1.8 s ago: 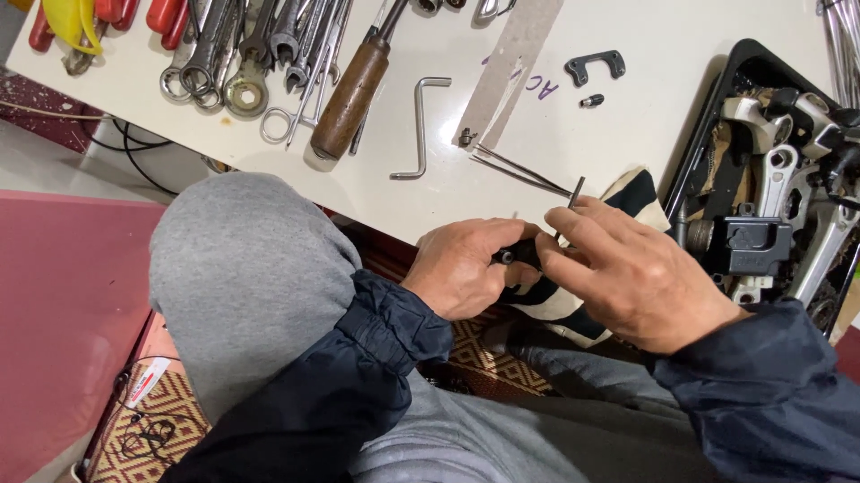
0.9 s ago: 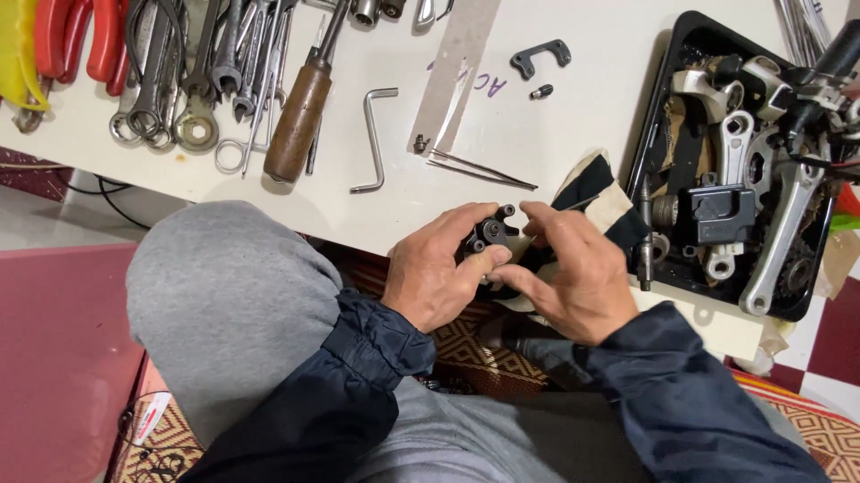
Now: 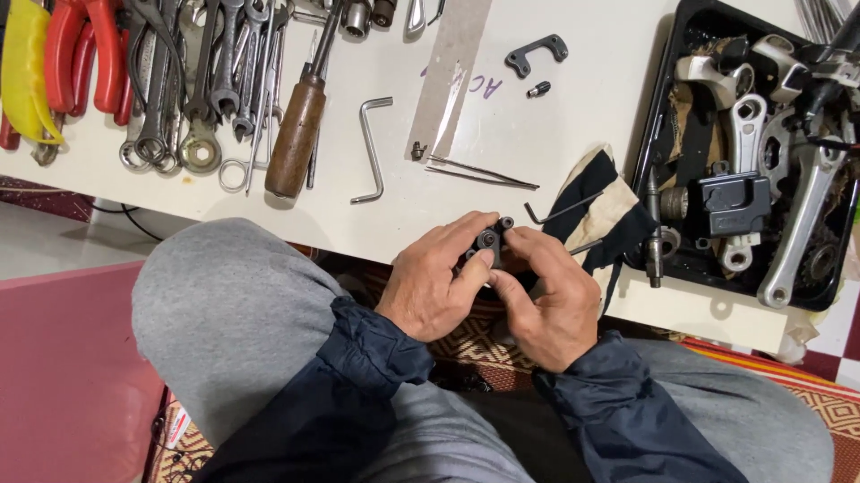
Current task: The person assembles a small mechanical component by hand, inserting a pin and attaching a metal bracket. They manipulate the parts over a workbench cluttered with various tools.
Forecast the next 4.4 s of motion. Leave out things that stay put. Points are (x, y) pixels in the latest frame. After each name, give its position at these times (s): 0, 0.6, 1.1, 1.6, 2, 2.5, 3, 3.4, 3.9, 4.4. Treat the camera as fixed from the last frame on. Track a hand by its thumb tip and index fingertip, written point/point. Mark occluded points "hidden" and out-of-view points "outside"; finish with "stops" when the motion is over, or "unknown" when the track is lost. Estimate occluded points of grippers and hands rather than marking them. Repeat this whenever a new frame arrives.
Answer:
small black hex key: (562, 211) (562, 211) (562, 211) (562, 211) (562, 211) (562, 211) (539, 224) (539, 222) (553, 203) (513, 245)
left hand: (491, 252)/(497, 212) (489, 244)/(494, 209) (479, 229)/(494, 215) (474, 227)/(491, 218) (479, 241)/(492, 214) (491, 259)/(486, 219) (494, 266)/(493, 222) (492, 265)/(490, 222) (489, 261)/(487, 217) (488, 260)/(487, 216)
right hand: (489, 270)/(507, 232) (493, 271)/(503, 234) (484, 275)/(502, 239) (480, 273)/(500, 247) (476, 274)/(500, 249) (475, 287)/(501, 246) (538, 230)/(543, 223) (542, 235)/(555, 220) (560, 215)/(565, 212) (527, 248)/(516, 244)

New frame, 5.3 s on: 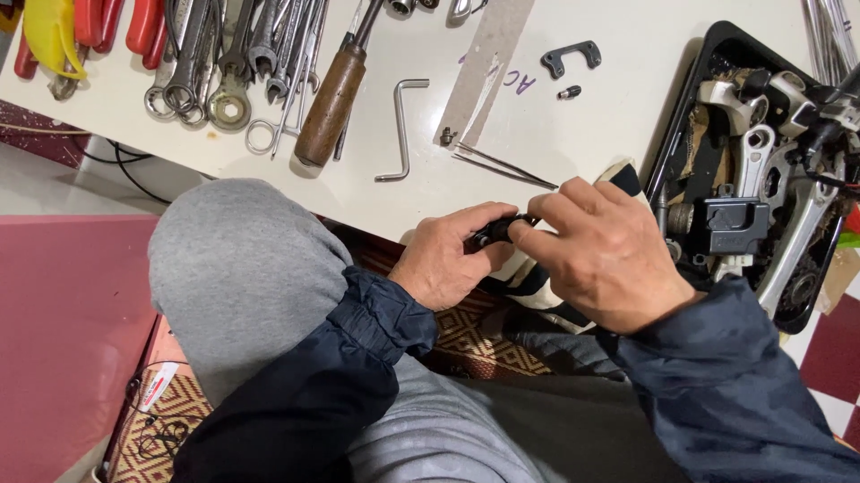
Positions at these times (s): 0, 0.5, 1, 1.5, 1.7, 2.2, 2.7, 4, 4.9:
black bicycle brake caliper: (497, 232) (500, 229) (497, 229) (507, 213) (518, 224) (558, 251) (558, 259) (552, 251) (561, 232)
small black hex key: (532, 221) (517, 231) (519, 228) (577, 232) (647, 282) stops
left hand: (511, 246)/(513, 204) (510, 245)/(513, 207) (510, 243)/(513, 206) (502, 203)/(503, 187) (511, 211)/(513, 195) (554, 235)/(549, 219) (570, 243)/(557, 239) (528, 217)/(541, 215) (556, 231)/(544, 191)
right hand: (540, 216)/(519, 228) (528, 236)/(525, 243) (531, 226)/(524, 234) (578, 223)/(576, 220) (552, 265)/(582, 190) (533, 280)/(556, 220) (571, 277)/(577, 223) (570, 282)/(576, 215) (564, 298)/(577, 205)

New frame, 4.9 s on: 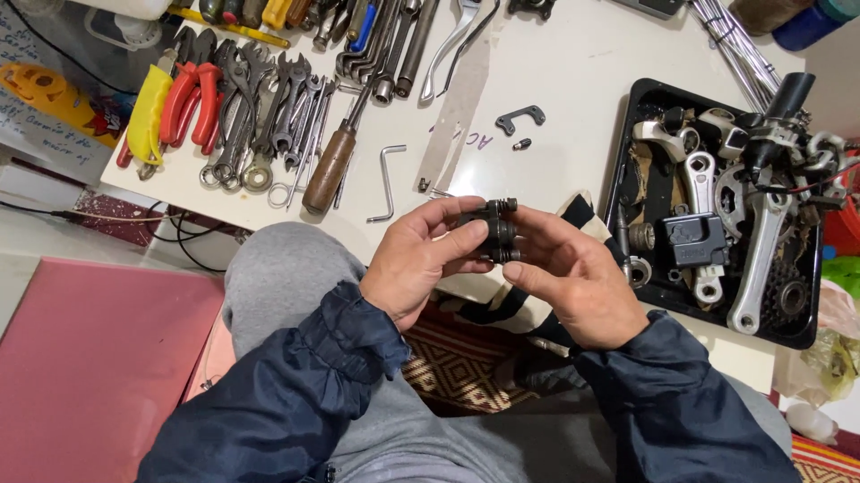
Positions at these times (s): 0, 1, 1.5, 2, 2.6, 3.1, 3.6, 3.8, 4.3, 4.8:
black bicycle brake caliper: (493, 231) (501, 217) (506, 226) (501, 229) (499, 214) (461, 181) (450, 170) (451, 169) (456, 169) (456, 196)
small black and silver adjuster bolt: (521, 144) (521, 144) (521, 144) (521, 144) (521, 144) (521, 144) (521, 144) (521, 152) (523, 149) (521, 166)
left hand: (482, 225)/(480, 206) (503, 198)/(498, 206) (494, 227)/(502, 214) (499, 208)/(497, 222) (492, 203)/(494, 191) (455, 155)/(458, 162) (441, 138)/(447, 154) (443, 132)/(452, 153) (449, 136)/(463, 149) (479, 144)/(475, 166)
right hand: (504, 281)/(504, 211) (534, 227)/(519, 191) (540, 236)/(523, 192) (533, 225)/(518, 197) (524, 226)/(511, 189) (553, 185)/(541, 171) (537, 167)/(533, 141) (530, 161)/(522, 147) (530, 159)/(526, 146) (523, 177)/(520, 160)

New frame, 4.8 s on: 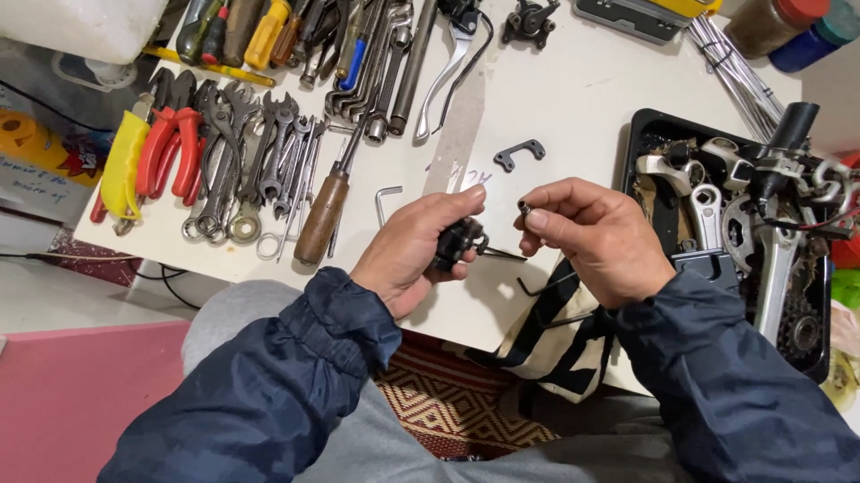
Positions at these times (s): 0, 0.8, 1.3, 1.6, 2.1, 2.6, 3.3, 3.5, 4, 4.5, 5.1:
black bicycle brake caliper: (458, 241) (467, 280) (470, 272) (474, 255) (466, 243) (463, 239) (475, 249) (476, 256) (483, 258) (484, 251) (485, 247)
small black and silver adjuster bolt: (524, 208) (508, 251) (520, 240) (535, 229) (548, 231) (537, 237) (525, 239) (520, 240) (511, 244) stops
left hand: (479, 190)/(476, 209) (502, 237)/(500, 247) (498, 217)/(504, 237) (480, 207)/(498, 221) (487, 213)/(486, 224) (447, 185)/(483, 213) (478, 210)/(485, 232) (479, 210)/(498, 230) (484, 208)/(506, 248) (481, 208)/(497, 230) (486, 202)/(485, 223)
right hand: (527, 220)/(523, 202) (503, 258)/(499, 236) (524, 234)/(514, 230) (532, 228)/(519, 225) (553, 229)/(546, 218) (553, 232)/(547, 219) (536, 245)/(535, 226) (527, 244)/(531, 227) (519, 257)/(526, 239) (520, 253)/(522, 242) (522, 250)/(524, 238)

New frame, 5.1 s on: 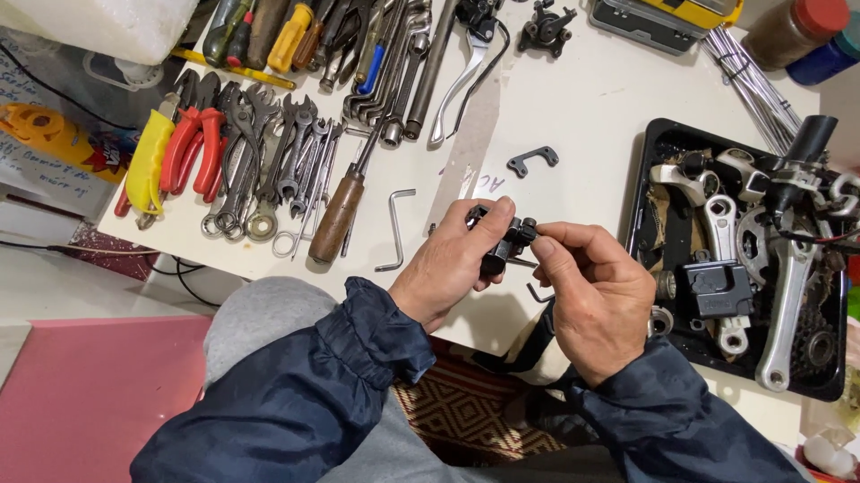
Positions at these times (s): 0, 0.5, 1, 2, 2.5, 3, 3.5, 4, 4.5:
right hand: (539, 244)/(541, 233) (547, 232)/(529, 253) (550, 222)/(530, 266) (540, 250)/(540, 237) (546, 240)/(536, 248) (537, 239)/(518, 276) (538, 249)/(526, 268) (534, 253)/(533, 251) (529, 260)/(535, 252)

